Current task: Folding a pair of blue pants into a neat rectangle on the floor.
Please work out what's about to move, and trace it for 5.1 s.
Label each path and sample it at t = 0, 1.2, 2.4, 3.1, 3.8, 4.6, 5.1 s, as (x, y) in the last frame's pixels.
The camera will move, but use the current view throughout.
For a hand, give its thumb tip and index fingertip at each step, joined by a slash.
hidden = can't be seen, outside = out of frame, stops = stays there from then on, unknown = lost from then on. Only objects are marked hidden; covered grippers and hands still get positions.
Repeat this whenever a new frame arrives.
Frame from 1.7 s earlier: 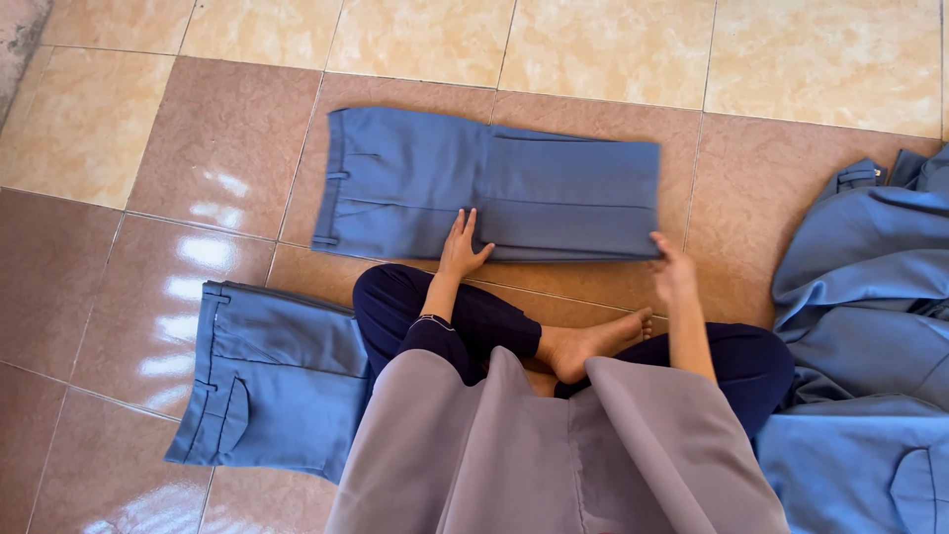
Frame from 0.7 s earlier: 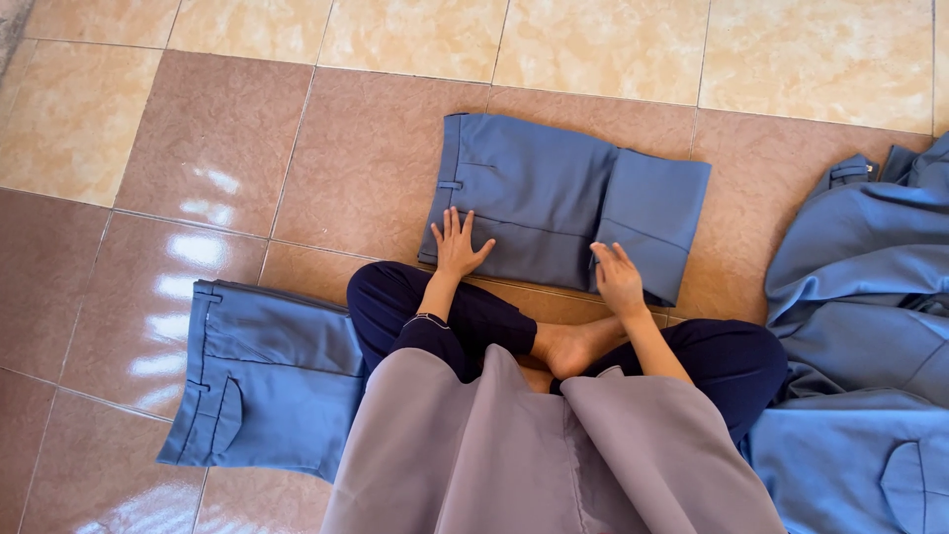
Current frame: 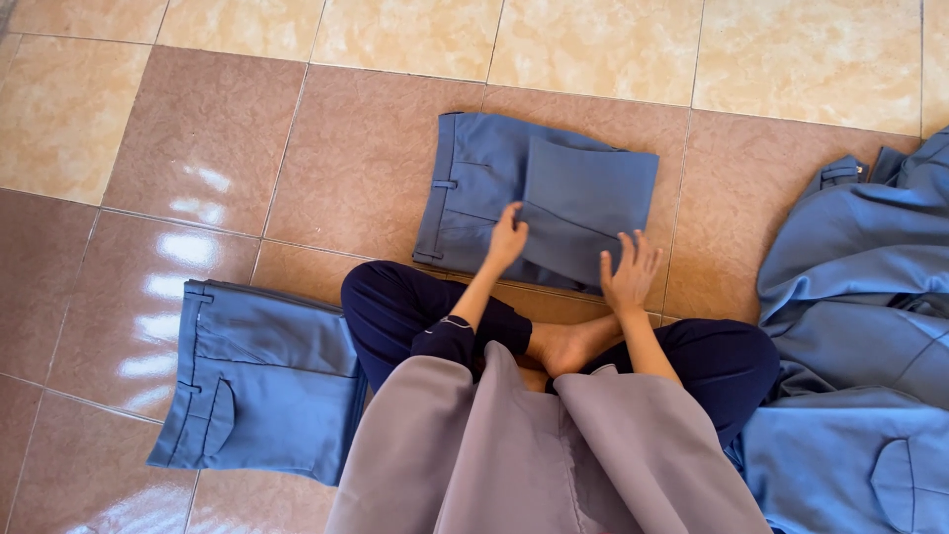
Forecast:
blue pants: (537, 203) (543, 206) (567, 190) (568, 190) (567, 191) (563, 198) (579, 198)
left hand: (523, 226)/(523, 205) (467, 225)/(460, 204) (492, 249)/(476, 229) (507, 238)/(501, 218) (520, 238)/(499, 232) (501, 240)/(479, 231) (550, 286)/(551, 243)
right hand: (603, 250)/(620, 232) (576, 262)/(556, 271) (606, 259)/(613, 263) (601, 254)/(605, 247) (601, 257)/(604, 248) (597, 254)/(637, 247) (613, 236)/(629, 227)

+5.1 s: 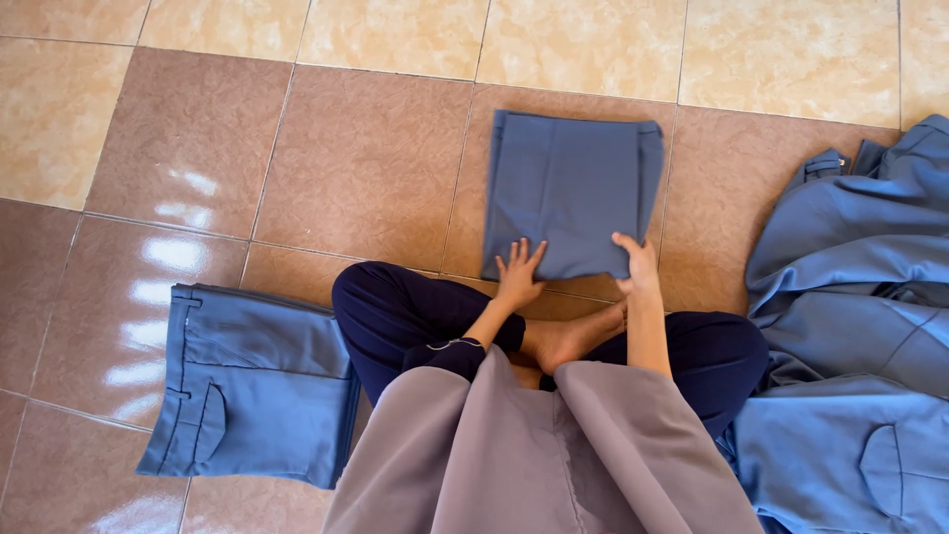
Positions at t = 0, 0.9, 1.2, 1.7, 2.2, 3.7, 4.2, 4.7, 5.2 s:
blue pants: (572, 194) (583, 187) (586, 185) (565, 211) (558, 210) (449, 204) (298, 306) (253, 377) (278, 375)
left hand: (545, 283)/(546, 240) (558, 258)/(553, 248) (515, 235)/(493, 222) (493, 247)/(483, 248) (503, 201)/(479, 203) (358, 243)/(359, 236) (238, 400)/(241, 385) (233, 463)/(230, 463) (299, 447)/(286, 457)
right hand: (607, 232)/(623, 223) (516, 229)/(516, 213) (631, 245)/(648, 236) (599, 278)/(611, 266) (624, 198)/(614, 209) (523, 182)/(528, 172) (345, 248)/(347, 238) (254, 308)/(261, 299) (341, 319)/(326, 290)

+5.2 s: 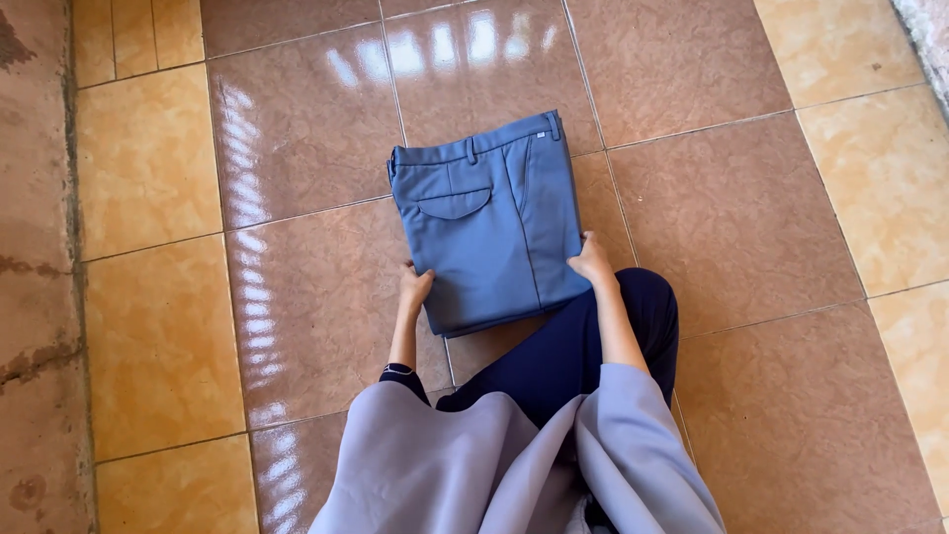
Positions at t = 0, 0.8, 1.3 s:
left hand: (433, 270)/(415, 260) (493, 255)/(473, 226) (494, 254)/(474, 226)
right hand: (569, 262)/(585, 234) (525, 249)/(532, 219) (527, 251)/(533, 221)

